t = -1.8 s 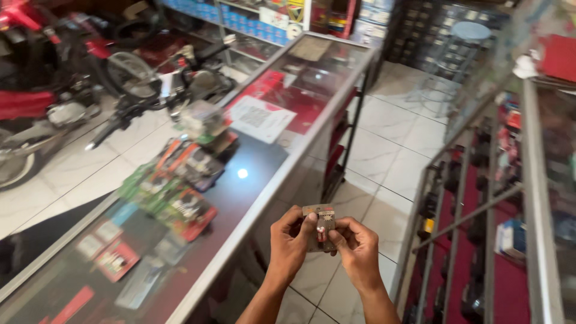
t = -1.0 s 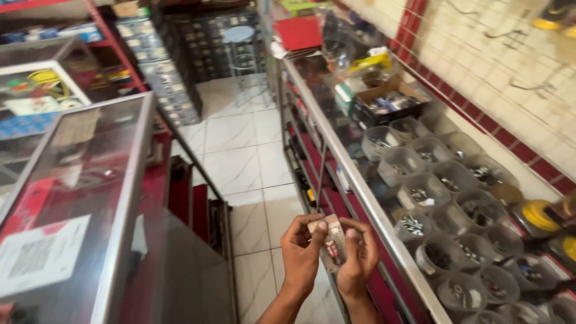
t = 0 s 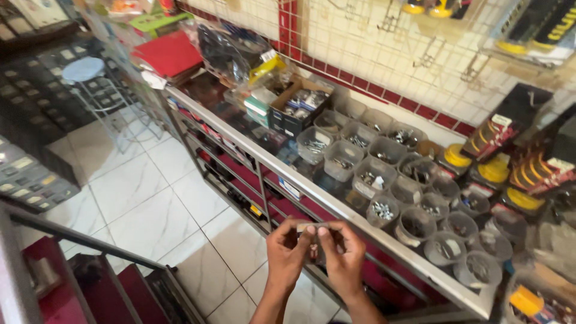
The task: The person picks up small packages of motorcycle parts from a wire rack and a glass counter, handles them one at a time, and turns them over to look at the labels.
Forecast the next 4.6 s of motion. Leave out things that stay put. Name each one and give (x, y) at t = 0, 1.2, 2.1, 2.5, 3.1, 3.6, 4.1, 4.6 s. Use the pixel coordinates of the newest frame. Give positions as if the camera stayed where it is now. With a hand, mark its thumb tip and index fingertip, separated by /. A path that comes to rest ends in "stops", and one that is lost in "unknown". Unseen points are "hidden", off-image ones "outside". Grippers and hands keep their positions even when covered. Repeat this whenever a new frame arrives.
small gray bulb blister pack: (313, 241) (418, 190) (460, 96) (463, 85) (468, 88) (460, 90) (469, 78) (470, 78)
left hand: (311, 227)/(313, 229) (435, 169)/(432, 172) (480, 56)/(480, 53) (481, 46)/(487, 41) (480, 49)/(486, 45) (468, 69)/(469, 57) (471, 61)/(464, 54) (467, 65)/(462, 52)
right hand: (323, 231)/(321, 230) (438, 179)/(439, 177) (490, 70)/(486, 75) (486, 54)/(482, 55) (494, 56)/(487, 59) (477, 74)/(473, 78) (485, 66)/(496, 58) (480, 71)/(501, 60)

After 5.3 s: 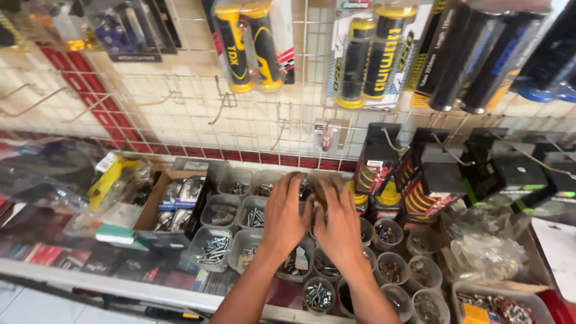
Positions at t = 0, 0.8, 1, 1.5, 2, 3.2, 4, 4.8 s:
left hand: (309, 200)/(301, 173) (248, 311)/(226, 283) outside outside unknown
right hand: (320, 207)/(322, 178) (256, 314)/(241, 282) outside outside unknown

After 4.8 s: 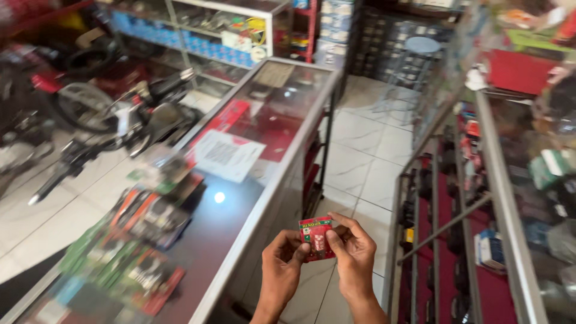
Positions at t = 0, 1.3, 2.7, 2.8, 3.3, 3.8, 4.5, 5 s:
small red bulb blister pack: (318, 238) outside outside outside outside outside outside outside
left hand: (308, 242)/(307, 240) outside outside outside outside outside outside outside
right hand: (328, 232)/(330, 214) outside outside outside outside outside outside outside

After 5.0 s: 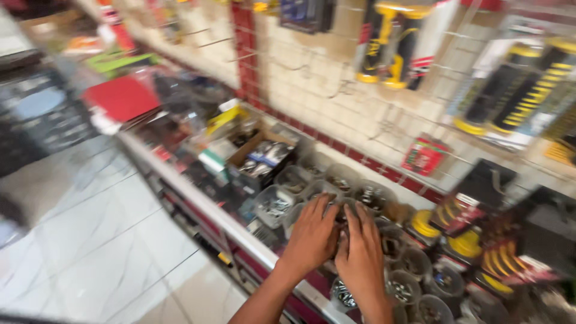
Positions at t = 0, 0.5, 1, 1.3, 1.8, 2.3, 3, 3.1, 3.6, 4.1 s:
left hand: (336, 229)/(338, 202) (263, 313)/(255, 284) outside outside outside unknown
right hand: (346, 235)/(349, 205) (270, 305)/(262, 276) outside outside outside unknown

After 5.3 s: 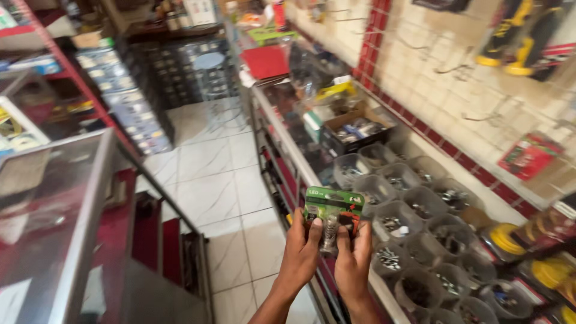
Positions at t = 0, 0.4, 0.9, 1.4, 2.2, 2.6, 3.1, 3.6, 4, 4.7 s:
green LED bulb blister pack: (331, 219) (365, 199) (386, 165) (410, 123) (441, 102) (460, 109) (474, 92) (477, 94) (473, 92) (472, 100)
left hand: (318, 219)/(317, 221) (361, 186)/(366, 184) (393, 160)/(390, 163) (420, 119)/(419, 120) (453, 92)/(452, 98) (472, 96)/(471, 97) (485, 88)/(477, 79) (482, 90)/(477, 79) (470, 96)/(467, 72) (383, 150)/(392, 122)
right hand: (342, 228)/(342, 224) (372, 216)/(374, 211) (399, 178)/(403, 174) (428, 134)/(425, 136) (465, 108)/(462, 107) (486, 116)/(483, 123) (449, 121)/(490, 96) (449, 130)/(488, 101) (443, 133)/(481, 104) (388, 164)/(400, 137)

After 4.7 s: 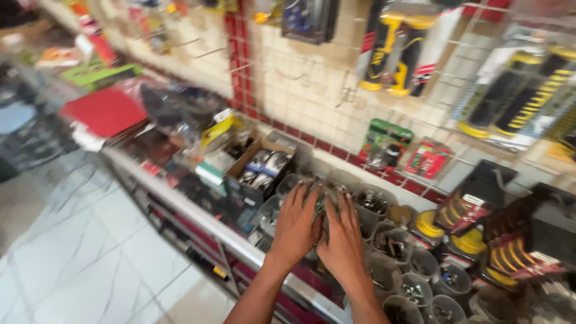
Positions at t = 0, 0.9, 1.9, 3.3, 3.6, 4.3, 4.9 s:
left hand: (318, 217)/(317, 185) outside unknown
right hand: (327, 228)/(329, 195) outside outside unknown

